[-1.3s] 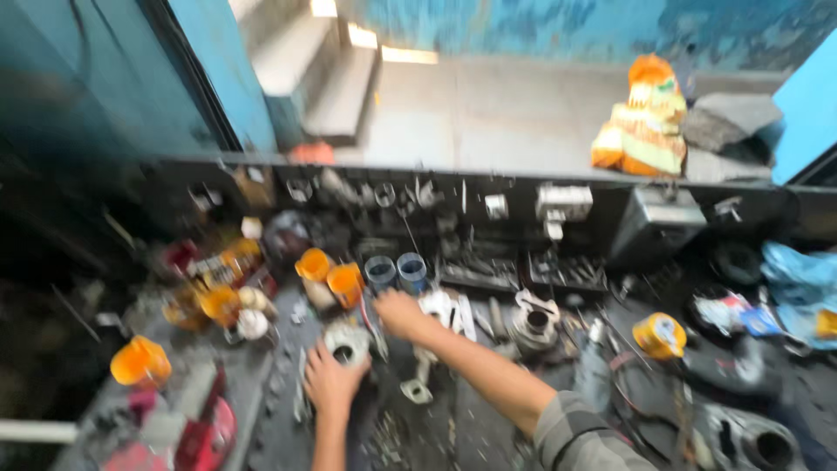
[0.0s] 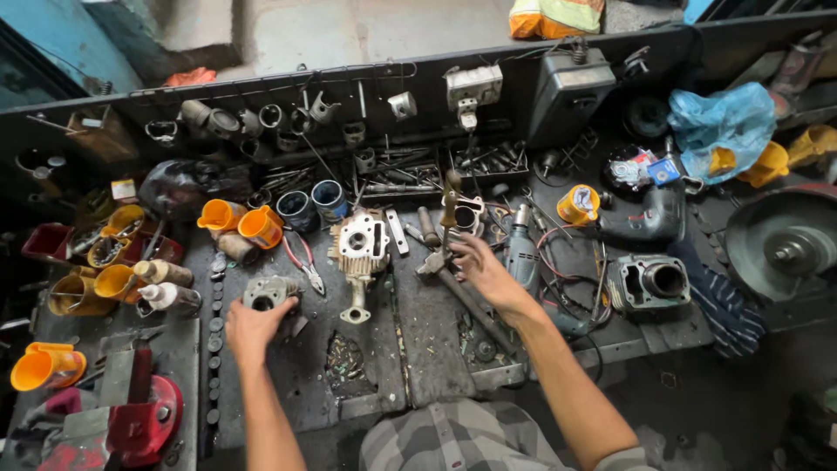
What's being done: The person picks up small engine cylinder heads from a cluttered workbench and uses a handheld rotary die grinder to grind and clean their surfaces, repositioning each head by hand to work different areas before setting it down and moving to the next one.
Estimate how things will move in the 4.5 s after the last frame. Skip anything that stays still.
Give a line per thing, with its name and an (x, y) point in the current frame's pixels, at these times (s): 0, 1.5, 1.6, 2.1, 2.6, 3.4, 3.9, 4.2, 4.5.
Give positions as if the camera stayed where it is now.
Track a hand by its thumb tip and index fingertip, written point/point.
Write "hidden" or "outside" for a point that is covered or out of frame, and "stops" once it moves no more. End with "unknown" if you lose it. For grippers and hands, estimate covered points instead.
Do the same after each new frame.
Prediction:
grey cylinder head: (271, 300) (429, 352) (431, 352) (432, 352) (431, 351) (427, 368) (423, 371) (430, 371) (431, 370)
scraper knife with yellow-brown handle: (449, 209) (466, 359) (458, 340) (464, 340) (467, 338) (473, 336) (462, 349) (455, 357) (461, 371)
left hand: (295, 299)/(235, 298) (440, 391)/(395, 329) (441, 391)/(397, 330) (443, 391)/(397, 329) (439, 395)/(406, 328) (412, 348)/(390, 329) (403, 372)/(373, 353) (441, 408)/(391, 356) (443, 410)/(390, 356)
right hand: (464, 254)/(454, 242) (464, 356)/(463, 351) (465, 356)/(462, 349) (469, 358)/(465, 349) (473, 360)/(473, 350) (479, 346)/(474, 331) (448, 392)/(447, 383) (454, 373)/(454, 363) (464, 366)/(464, 358)

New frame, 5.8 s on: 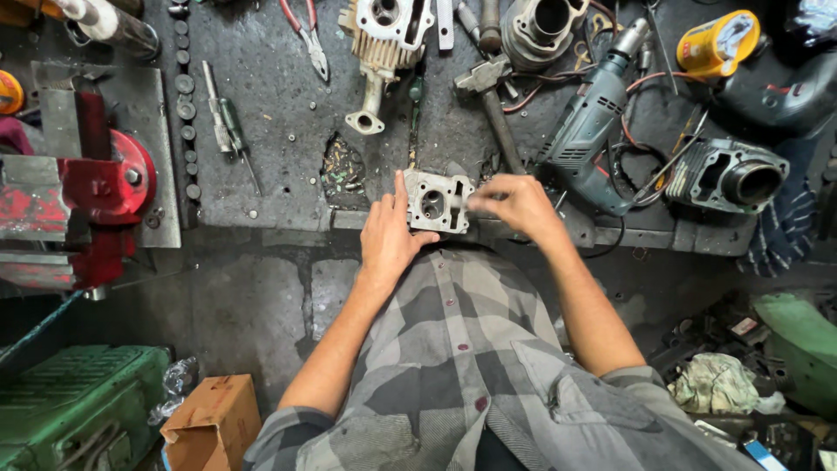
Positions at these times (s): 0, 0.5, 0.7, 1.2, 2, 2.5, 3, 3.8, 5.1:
grey cylinder head: (437, 203) (437, 202) (436, 199) (437, 197) (402, 191) (407, 194) (411, 195) (413, 189) (407, 187)
scraper knife with yellow-brown handle: (471, 203) (464, 210) (468, 208) (477, 195) (451, 209) (442, 198) (450, 200) (520, 199) (438, 194)
left hand: (436, 244)/(394, 172) (435, 241)/(392, 169) (435, 238)/(391, 167) (432, 234)/(391, 166) (407, 184)/(398, 165) (408, 171)/(401, 163) (411, 176)/(401, 149) (415, 168)/(407, 144) (397, 165)/(389, 142)
right hand: (472, 214)/(476, 204) (471, 203)/(471, 194) (473, 204)/(474, 195) (475, 200)/(478, 191) (450, 215)/(450, 208) (435, 202)/(446, 197) (436, 200)/(453, 197) (443, 194)/(461, 194) (426, 202)/(439, 197)

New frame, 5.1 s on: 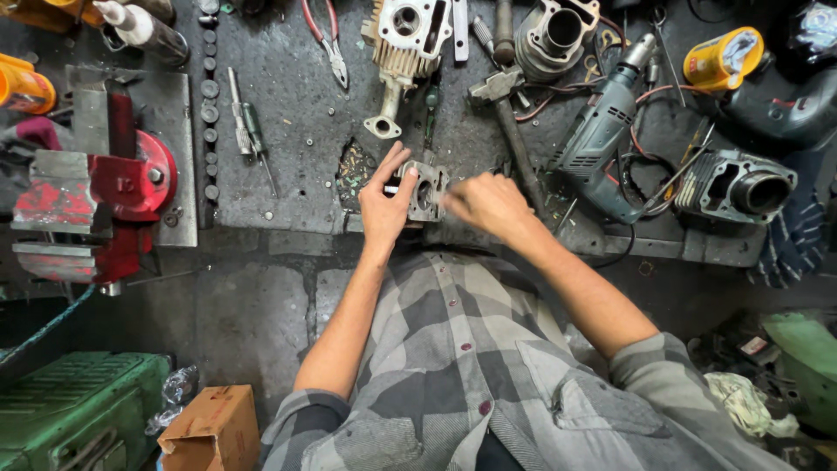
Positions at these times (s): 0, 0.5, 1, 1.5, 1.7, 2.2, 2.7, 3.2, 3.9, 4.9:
scraper knife with yellow-brown handle: (451, 200) (440, 214) (447, 188) (440, 200) (443, 189) (450, 206) (446, 189) (446, 197) (444, 190) (436, 186)
left hand: (412, 170)/(405, 149) (411, 171)/(406, 152) (413, 168)/(407, 148) (412, 167)/(405, 148) (412, 167)/(406, 148) (411, 168)/(405, 149) (410, 168)/(404, 150) (413, 166)/(406, 148) (413, 164)/(405, 147) (402, 156)/(403, 144)
right hand: (439, 208)/(452, 203) (436, 205)/(454, 206) (442, 197)/(463, 201) (438, 208)/(451, 207) (443, 201)/(457, 200) (444, 198)/(460, 202) (443, 201)/(461, 201) (443, 192)/(466, 198) (442, 194)/(460, 202) (433, 188)/(446, 203)

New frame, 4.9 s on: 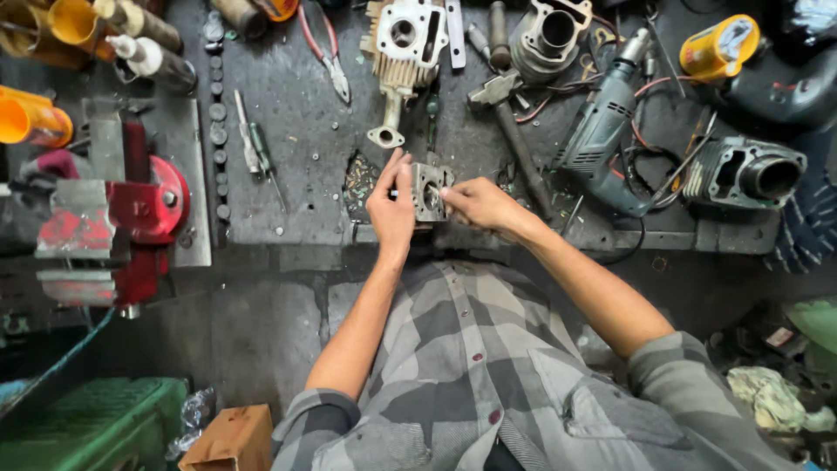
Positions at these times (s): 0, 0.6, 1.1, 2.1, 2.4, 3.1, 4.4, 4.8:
grey cylinder head: (429, 192) (429, 193) (429, 192) (426, 189) (431, 190) (435, 191) (442, 202) (458, 196)
scraper knife with yellow-brown handle: (442, 192) (445, 198) (446, 187) (457, 193) (524, 161) (530, 159) (501, 189) (487, 216)
left hand: (407, 165)/(407, 153) (414, 170)/(408, 160) (412, 169)/(407, 158) (430, 234)/(396, 198) (440, 233)/(405, 168) (435, 236)/(417, 158) (425, 184)/(408, 186) (457, 188)/(437, 185)
right hand: (439, 194)/(453, 209) (447, 200)/(459, 199) (443, 202)/(453, 204) (454, 200)/(459, 188) (451, 195)/(456, 185) (456, 193)/(458, 181) (504, 199)/(498, 189) (485, 222)/(487, 214)

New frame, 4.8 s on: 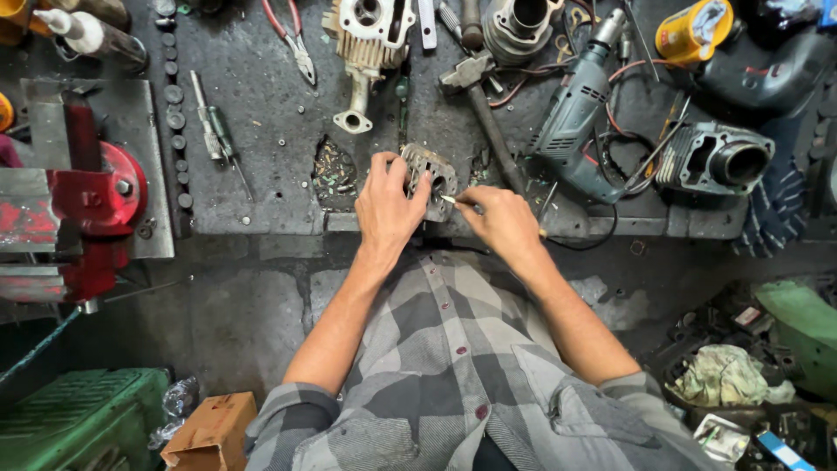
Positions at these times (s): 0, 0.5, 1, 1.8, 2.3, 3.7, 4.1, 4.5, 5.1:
grey cylinder head: (429, 183) (434, 182) (430, 178) (252, 126) (224, 45) stops
scraper knife with yellow-brown handle: (460, 204) (542, 223) (540, 214) (427, 198) (420, 212) outside stops
tan finned cylinder head with intake pipe: (371, 25) (371, 25) (371, 25) (371, 25) (371, 25) (389, 181) (372, 178) (374, 174) (396, 168)
black power drill with grinding bit: (768, 76) (768, 76) (768, 76) (768, 76) (768, 76) (768, 76) (768, 76) (810, 71) outside
left hand: (428, 175)/(408, 172) (438, 173)/(420, 165) (435, 171)/(416, 163) (216, 126)/(217, 141) (259, 99)/(227, 77) (374, 222)/(361, 199) (362, 212)/(351, 188) (361, 211)/(350, 186) (386, 205)/(372, 182)
right hand: (458, 210)/(460, 202) (473, 199)/(471, 194) (470, 195)/(469, 189) (427, 203)/(429, 188) (422, 215)/(425, 186) (507, 99)/(506, 78) (702, 93)/(680, 96) (803, 66)/(792, 72) outside

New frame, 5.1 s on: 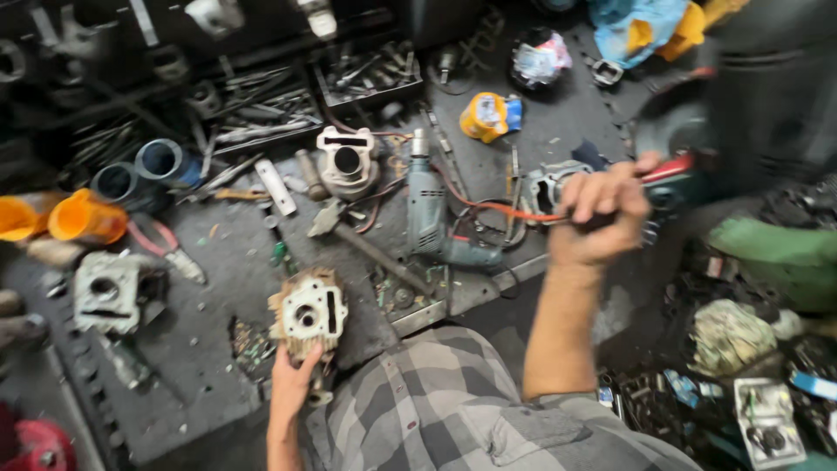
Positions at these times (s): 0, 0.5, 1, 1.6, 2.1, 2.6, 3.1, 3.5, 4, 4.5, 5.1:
tan finned cylinder head with intake pipe: (309, 317) (304, 314) (300, 306) (294, 306) (304, 315) (303, 302) (298, 300) (302, 300) (295, 278) (297, 307) (305, 301)
black power drill with grinding bit: (765, 111) (567, 177) (465, 291) (403, 230) (198, 299) (274, 434) (406, 263) (240, 205) outside (380, 319) (192, 259)
left hand: (319, 348)/(301, 329) (309, 345)/(294, 318) (205, 336)/(233, 309) (180, 323)/(230, 289) (183, 326)/(232, 301) (179, 319)/(216, 295) (189, 309)/(233, 294) (195, 302)/(238, 300) (207, 299)/(235, 310) (189, 330)/(224, 320) (209, 316)/(221, 335)
right hand: (632, 194)/(645, 163) (562, 274)/(557, 225) (523, 341)/(506, 309) (479, 244)/(432, 209) (244, 261)/(231, 249) (339, 431)/(268, 398) (462, 291)/(424, 249) (302, 150)/(280, 155) (271, 428)/(269, 402) (443, 333)/(389, 283) (247, 204)/(210, 196)

